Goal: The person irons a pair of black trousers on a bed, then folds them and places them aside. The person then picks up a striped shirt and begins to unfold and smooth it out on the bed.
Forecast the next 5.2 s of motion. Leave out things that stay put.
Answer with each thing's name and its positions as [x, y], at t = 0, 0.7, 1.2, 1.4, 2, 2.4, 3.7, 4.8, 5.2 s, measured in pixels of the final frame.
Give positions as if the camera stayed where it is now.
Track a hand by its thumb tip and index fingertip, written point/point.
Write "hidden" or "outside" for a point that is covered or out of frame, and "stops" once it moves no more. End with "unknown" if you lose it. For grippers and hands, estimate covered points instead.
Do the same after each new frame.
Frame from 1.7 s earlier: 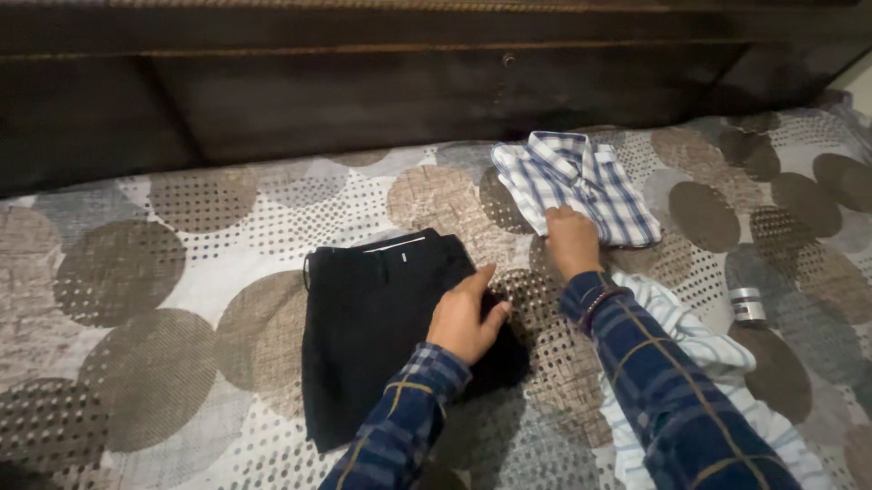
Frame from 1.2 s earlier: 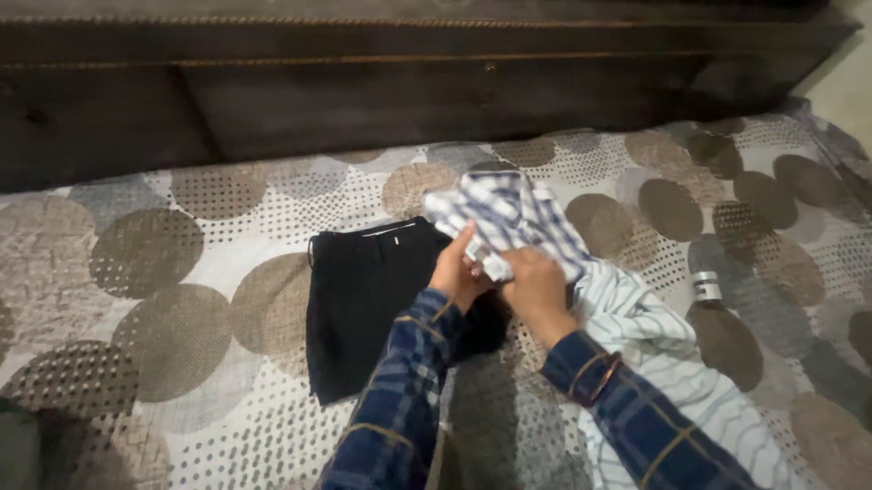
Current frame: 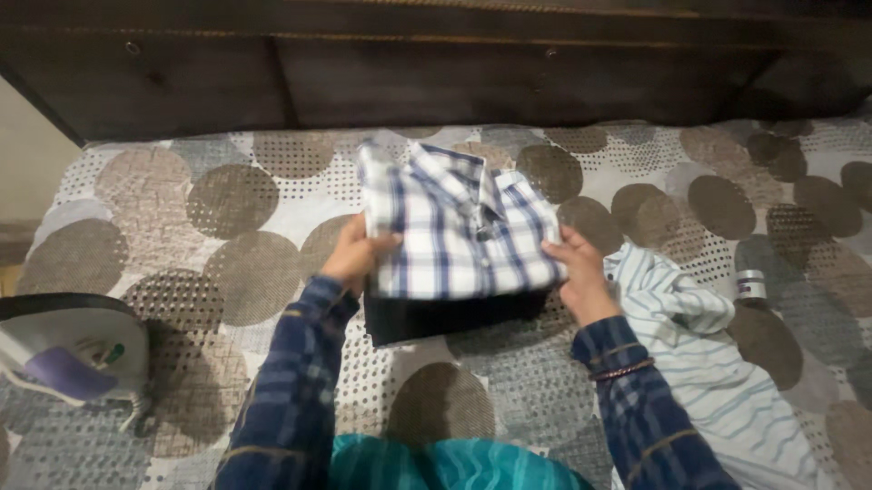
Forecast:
folded blue and white plaid shirt: [461, 229] [443, 265] [440, 262] [440, 257] [570, 150] [567, 161] [554, 142] stops
folded black trousers: [450, 316] [446, 332] [442, 328] [444, 322] [563, 205] stops
white shirt with light blue stripes: [702, 361] [702, 361] [702, 361] [702, 361] [702, 361] [702, 361] [525, 284] [443, 315] [439, 336]
left hand: [395, 240]/[395, 223] [384, 271]/[371, 277] [393, 273]/[387, 271] [401, 269]/[400, 254] [534, 166]/[512, 133] [527, 252]/[530, 204] [492, 273]/[415, 164] [243, 391]/[239, 386] [280, 402]/[234, 355]
right hand: [545, 249]/[546, 229] [502, 259]/[507, 264] [495, 263]/[497, 259] [509, 258]/[508, 248] [629, 148]/[644, 134] [567, 201]/[591, 170] [493, 131]/[500, 105] [341, 332]/[348, 305] [298, 365]/[309, 353]

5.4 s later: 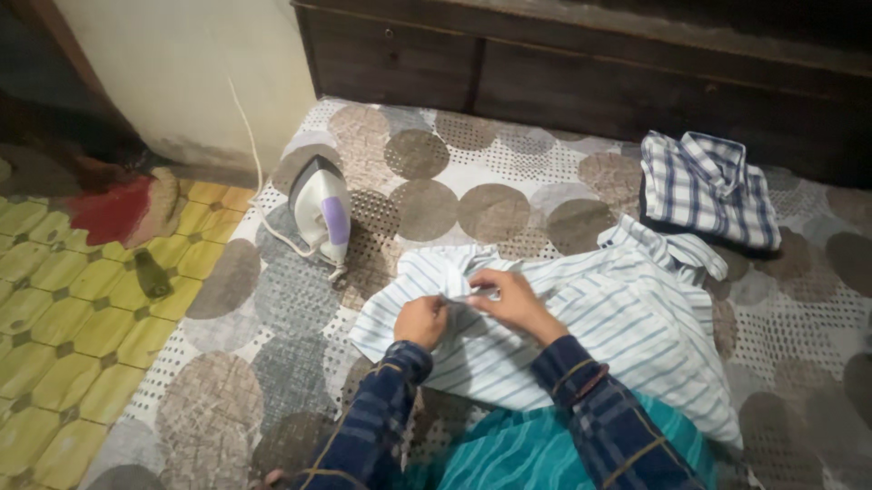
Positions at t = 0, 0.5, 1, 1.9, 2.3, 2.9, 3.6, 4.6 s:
white shirt with light blue stripes: [572, 320] [544, 330] [525, 344] [500, 326] [496, 344] [506, 327] [491, 336] [516, 112]
left hand: [446, 309]/[442, 306] [434, 323]/[420, 304] [465, 335]/[457, 279] [438, 326]/[437, 305] [465, 310]/[467, 292] [428, 294]/[426, 288] [442, 309]/[439, 298] [465, 148]/[467, 136]
right hand: [471, 303]/[473, 291] [586, 298]/[612, 284] [478, 315]/[470, 308] [517, 276]/[521, 256] [489, 301]/[492, 283] [606, 241]/[612, 243] [487, 297]/[490, 263] [526, 119]/[555, 69]

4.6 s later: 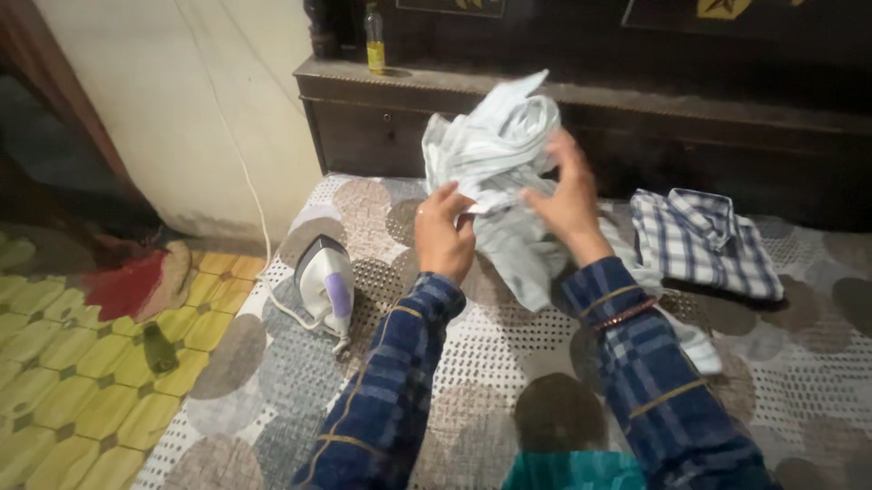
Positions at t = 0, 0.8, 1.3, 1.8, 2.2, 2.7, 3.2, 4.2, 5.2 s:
white shirt with light blue stripes: [511, 191] [501, 265] [492, 283] [486, 280] [492, 274] [497, 274] [495, 278] [492, 286] [481, 279]
left hand: [467, 220]/[469, 209] [415, 374]/[420, 366] [405, 393]/[411, 386] [426, 368]/[418, 358] [409, 287]/[397, 283] [409, 271]/[402, 268] [449, 321]/[433, 298] [461, 421]/[444, 370] [465, 397]/[452, 339]
right hand: [523, 191]/[545, 148] [525, 339]/[519, 333] [505, 403]/[511, 394] [454, 354]/[458, 323] [465, 354]/[462, 319] [465, 353]/[461, 321] [466, 353]/[464, 322] [505, 328]/[536, 299] [487, 312]/[488, 308]

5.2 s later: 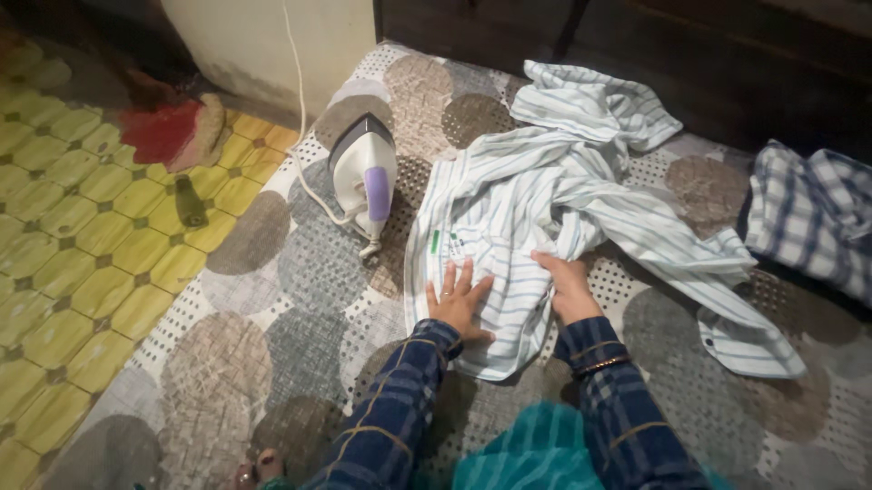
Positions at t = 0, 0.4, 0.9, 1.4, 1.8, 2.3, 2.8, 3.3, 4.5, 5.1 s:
white shirt with light blue stripes: [538, 218] [543, 236] [541, 240] [550, 235] [549, 232] [554, 236] [552, 238] [555, 238] [548, 250] [550, 241]
left hand: [490, 343]/[489, 278] [491, 376]/[484, 312] [480, 369]/[472, 312] [479, 363]/[463, 286] [479, 365]/[465, 290] [479, 366]/[466, 297] [479, 368]/[464, 297] [462, 393]/[467, 324] [455, 344]/[445, 341] [474, 271]/[455, 239]
right hand: [536, 257]/[537, 252] [592, 305]/[603, 308] [578, 309]/[620, 272] [498, 284]/[505, 254] [534, 258]/[540, 251] [564, 287]/[567, 278] [566, 268]/[565, 262] [584, 295]/[587, 288] [505, 314]/[515, 290] [487, 261]/[503, 233]

